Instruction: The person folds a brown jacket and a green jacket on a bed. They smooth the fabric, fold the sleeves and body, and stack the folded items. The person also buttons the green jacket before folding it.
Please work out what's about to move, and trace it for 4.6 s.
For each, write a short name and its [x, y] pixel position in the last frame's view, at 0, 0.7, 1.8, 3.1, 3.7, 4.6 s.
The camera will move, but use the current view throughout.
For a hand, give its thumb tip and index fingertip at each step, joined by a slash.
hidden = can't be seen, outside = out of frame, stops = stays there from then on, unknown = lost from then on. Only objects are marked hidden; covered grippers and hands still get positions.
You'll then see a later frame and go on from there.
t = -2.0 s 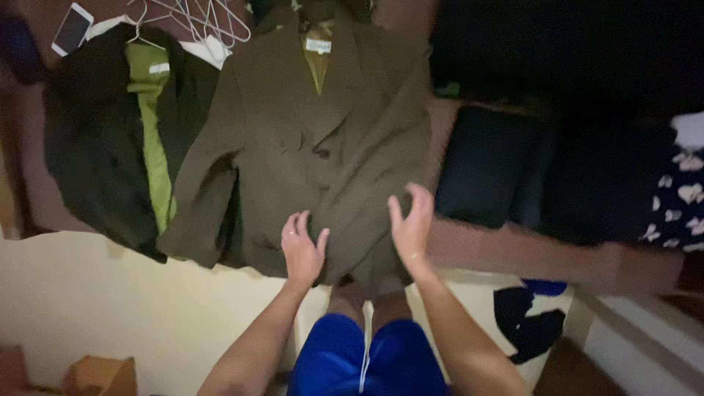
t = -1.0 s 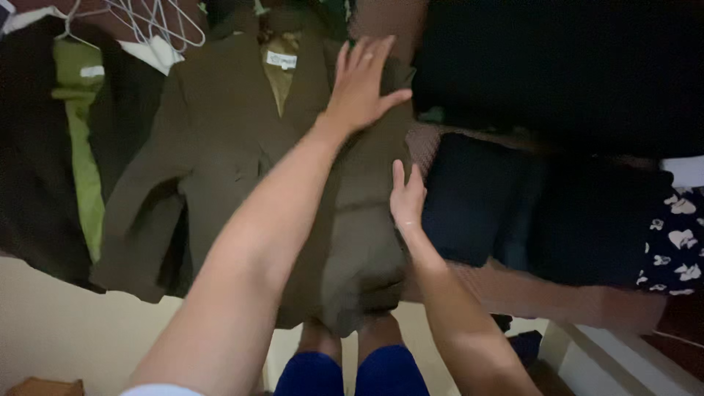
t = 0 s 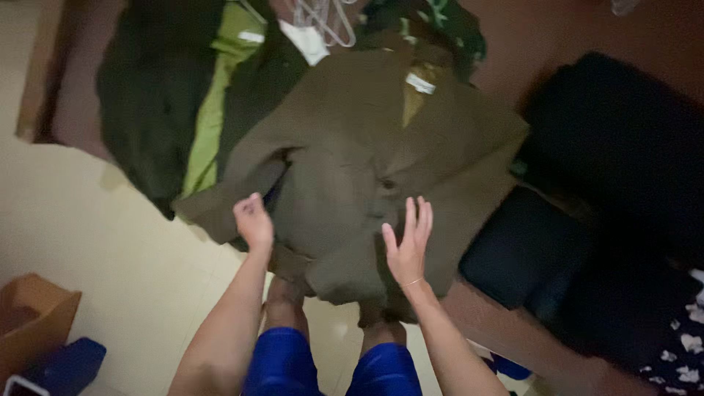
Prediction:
brown jacket: [368, 181] [413, 181] [381, 235] [345, 263] [383, 228] [398, 174]
left hand: [252, 191]/[252, 194] [243, 209]/[242, 210] [185, 210]/[196, 211] [160, 232]/[182, 209] [162, 198]/[180, 188] [121, 184]/[126, 183]
right hand: [385, 226]/[411, 199] [297, 236]/[309, 224] [175, 254]/[224, 231] [161, 292]/[177, 275] [205, 225]/[229, 203] [309, 132]/[331, 114]

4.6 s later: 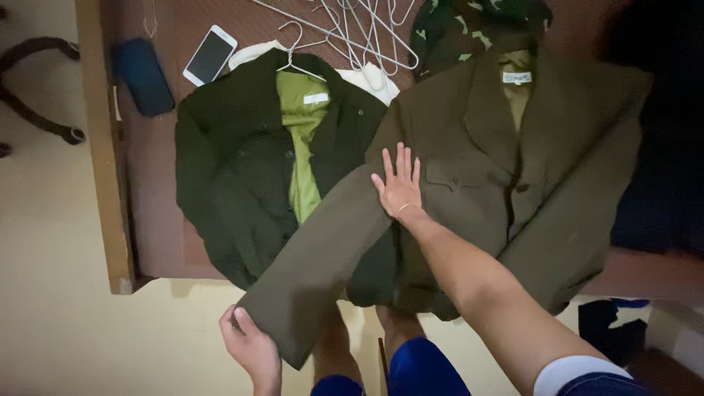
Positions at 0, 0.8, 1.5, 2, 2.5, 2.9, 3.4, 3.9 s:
brown jacket: [506, 187] [504, 185] [492, 183] [522, 184] [533, 176] [538, 175] [516, 186] [479, 179]
left hand: [240, 310]/[239, 305] [553, 307]/[548, 292] [407, 215]/[398, 211] [402, 197]/[395, 196] [407, 200]/[401, 206] [427, 187]/[398, 186] [422, 258]/[399, 253] [403, 291]/[381, 291]
right hand: [375, 175]/[389, 148] [566, 254]/[500, 250] [563, 240]/[575, 232] [408, 106]/[422, 111] [413, 90]/[419, 93] [398, 91]/[406, 90] [445, 149]/[456, 124] [571, 282]/[587, 274]

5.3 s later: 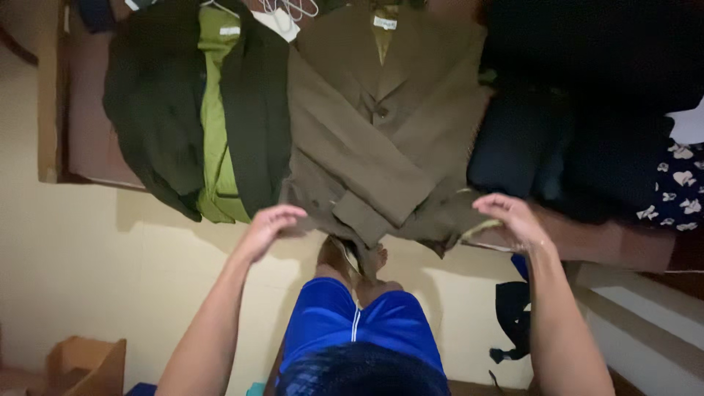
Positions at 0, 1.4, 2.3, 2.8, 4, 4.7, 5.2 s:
brown jacket: [382, 132] [379, 98] [375, 105] [378, 107] [377, 107] [374, 116] [373, 104]
left hand: [294, 221]/[303, 216] [381, 143]/[376, 107] [293, 156]/[285, 164] [292, 172]/[292, 177] [320, 139]/[293, 107] [381, 150]/[373, 122] [376, 122]/[357, 112]
right hand: [479, 208]/[474, 207] [446, 136]/[454, 124] [458, 147]/[491, 133] [465, 164]/[465, 162] [442, 153]/[444, 111] [416, 137]/[425, 112] [417, 107]/[428, 78]

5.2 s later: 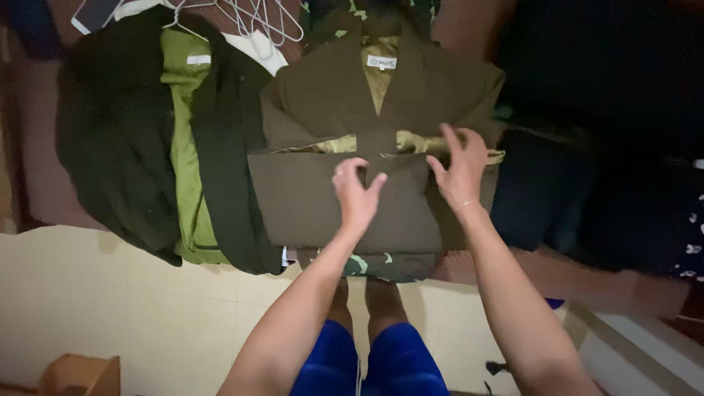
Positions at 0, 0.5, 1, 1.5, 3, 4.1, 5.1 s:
brown jacket: [380, 148] [382, 153] [379, 218] [387, 185] [400, 151] [405, 149] [387, 155]
left hand: [383, 177]/[361, 162] [290, 223]/[303, 221] [288, 283]/[278, 274] [267, 157]/[239, 149] [278, 179]/[277, 177] [285, 191]/[282, 187] [262, 184]/[269, 183]
right hand: [431, 160]/[446, 131] [457, 235]/[448, 233] [459, 302]/[464, 293] [524, 187]/[514, 192] [511, 193]/[513, 187] [511, 209]/[497, 207] [527, 210]/[517, 200]

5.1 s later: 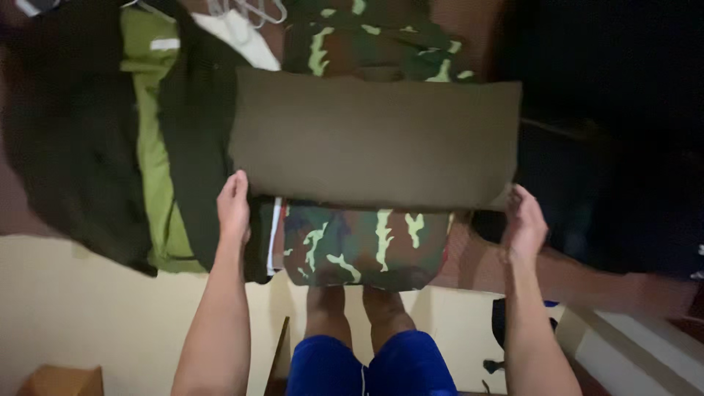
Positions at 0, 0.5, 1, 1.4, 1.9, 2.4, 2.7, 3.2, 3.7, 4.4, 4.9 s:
brown jacket: [376, 141] [377, 141] [382, 139] [390, 140] [391, 141] [381, 110] [408, 137] [400, 151] [414, 154] [397, 151] [397, 158]
left hand: [240, 175]/[249, 174] [238, 159]/[247, 163] [255, 133]/[228, 129] [277, 136]/[242, 123] [263, 139]/[270, 131] [202, 162]/[208, 153] [360, 267]/[380, 249] [349, 289]/[372, 269] [427, 103]/[437, 62] [281, 226]/[278, 216] [315, 234]/[331, 239]
right hand: [528, 198]/[517, 187] [519, 175]/[508, 170] [512, 141]/[525, 141] [500, 122]/[499, 137] [491, 144]/[506, 133] [563, 52]/[552, 41] [543, 47]/[505, 48] [472, 58]/[477, 46] [418, 83]/[426, 45] [375, 174]/[375, 132] [392, 201]/[353, 196]

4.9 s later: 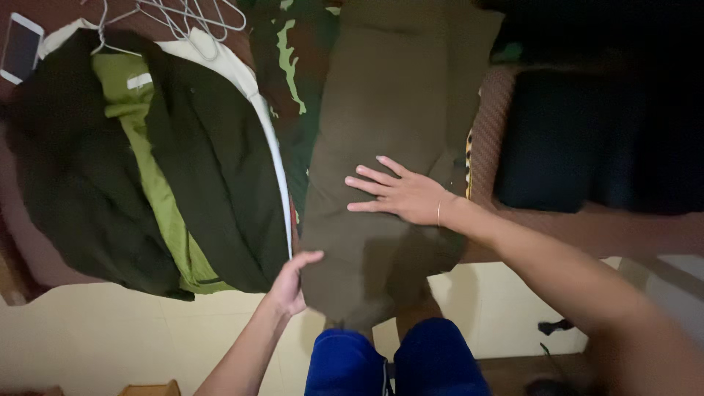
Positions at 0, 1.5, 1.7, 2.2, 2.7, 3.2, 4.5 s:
brown jacket: [391, 154] [391, 139] [394, 134] [398, 131] [406, 110] [408, 111] [394, 157]
left hand: [320, 250]/[340, 249] [400, 220]/[417, 218] [408, 204]/[411, 197] [348, 281]/[342, 196] [359, 131]/[357, 128] [346, 166]/[311, 140] [342, 162]/[306, 128]
right hand: [394, 200]/[350, 205] [432, 219]/[421, 209] [434, 200]/[423, 193] [457, 181]/[442, 173] [462, 164]/[499, 148] [385, 162]/[391, 126] [415, 99]/[415, 130]

